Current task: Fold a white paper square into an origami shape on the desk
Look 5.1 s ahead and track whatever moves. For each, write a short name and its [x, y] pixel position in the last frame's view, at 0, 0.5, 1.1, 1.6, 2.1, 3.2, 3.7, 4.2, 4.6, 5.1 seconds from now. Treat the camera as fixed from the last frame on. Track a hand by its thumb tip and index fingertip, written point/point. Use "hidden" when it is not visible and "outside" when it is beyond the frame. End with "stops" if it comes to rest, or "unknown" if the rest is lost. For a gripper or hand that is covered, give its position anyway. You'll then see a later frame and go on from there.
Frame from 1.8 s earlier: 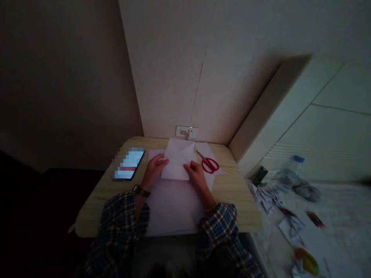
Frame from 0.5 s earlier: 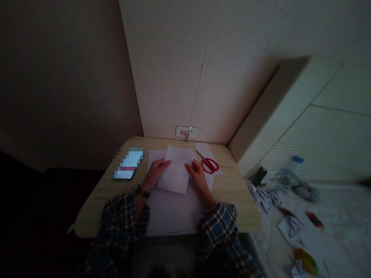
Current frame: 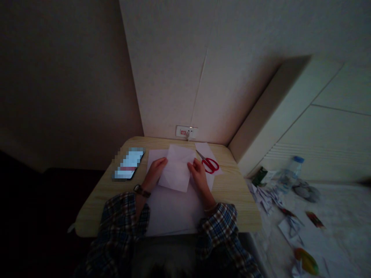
white paper square: [177, 168] [177, 171] [179, 176] [174, 166] [182, 166] [180, 170] [180, 170] [176, 165] [174, 159] [175, 159]
left hand: [170, 160]/[170, 162] [171, 160]/[169, 161] [177, 168]/[176, 166] [170, 161]/[168, 159] [179, 171]/[178, 164] [178, 168]/[176, 163] [178, 168]/[175, 163] [173, 164]/[170, 156] [173, 162]/[168, 154] [165, 156]/[165, 155]

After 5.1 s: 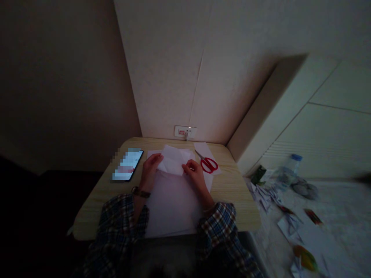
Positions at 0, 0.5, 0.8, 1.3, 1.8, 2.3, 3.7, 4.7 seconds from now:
left hand: [163, 157]/[163, 156] [170, 161]/[168, 162] [169, 161]/[167, 163] [168, 160]/[167, 163] [168, 160]/[168, 162] [171, 162]/[166, 168] [166, 159]/[160, 167] [170, 161]/[168, 164]
right hand: [183, 165]/[187, 169] [192, 161]/[192, 165] [191, 161]/[191, 164] [190, 162]/[191, 164] [191, 161]/[191, 165] [190, 162]/[190, 165] [179, 167]/[181, 177] [191, 159]/[187, 173]

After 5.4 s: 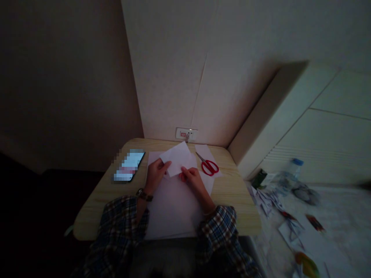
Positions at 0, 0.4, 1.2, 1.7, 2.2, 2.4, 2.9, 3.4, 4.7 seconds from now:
right hand: [183, 166]/[182, 179] [181, 166]/[181, 180] [178, 169]/[176, 180] [180, 169]/[179, 180] [179, 169]/[180, 181] [178, 169]/[178, 183] [177, 171]/[178, 186] [175, 173]/[178, 186] [183, 167]/[186, 171]

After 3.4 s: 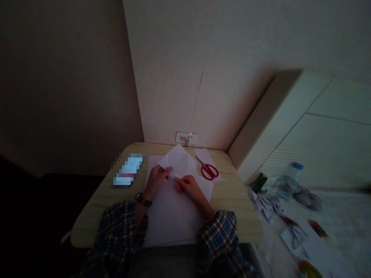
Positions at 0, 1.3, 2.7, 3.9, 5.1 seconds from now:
left hand: [173, 168]/[170, 172] [168, 166]/[167, 167] [166, 165]/[165, 167] [167, 166]/[167, 166] [172, 168]/[170, 169]
right hand: [174, 178]/[177, 192] [182, 172]/[186, 176] [177, 179]/[178, 186] [177, 180]/[179, 183] [183, 172]/[184, 179]

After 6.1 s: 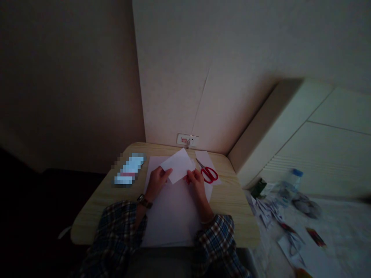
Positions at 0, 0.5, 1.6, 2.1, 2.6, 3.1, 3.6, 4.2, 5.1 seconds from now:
left hand: [173, 170]/[170, 174] [171, 170]/[169, 172] [169, 169]/[169, 169] [167, 167]/[168, 168] [167, 167]/[166, 173] [165, 166]/[164, 173] [170, 169]/[167, 175] stops
right hand: [188, 172]/[187, 178] [189, 171]/[187, 178] [189, 171]/[187, 180] [186, 172]/[186, 181] [188, 172]/[187, 183] [186, 172]/[185, 183] [189, 171]/[186, 182] [185, 173]/[185, 173] [182, 173]/[182, 185]

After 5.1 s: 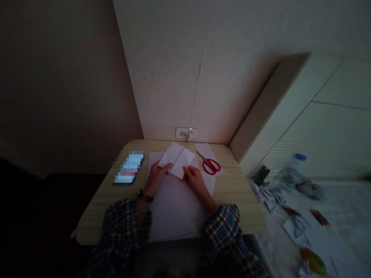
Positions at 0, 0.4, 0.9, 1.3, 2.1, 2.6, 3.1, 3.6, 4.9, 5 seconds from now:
white paper square: [177, 160] [179, 161] [173, 166] [171, 165] [176, 171] [177, 168] [176, 171] [176, 171] [185, 164] [184, 164]
left hand: [173, 164]/[170, 166] [176, 166]/[175, 161] [175, 165]/[173, 160] [173, 164]/[171, 160] [178, 169]/[177, 164] [175, 164]/[174, 161] [177, 167]/[176, 160] [176, 165]/[176, 159] [175, 166]/[174, 154] [175, 166]/[174, 154]
right hand: [183, 166]/[184, 178] [189, 164]/[191, 171] [183, 167]/[184, 173] [183, 170]/[184, 174] [186, 166]/[189, 171] [190, 164]/[191, 171] [187, 166]/[187, 170] [186, 167]/[187, 170] [195, 163]/[195, 164] [195, 163]/[194, 164]

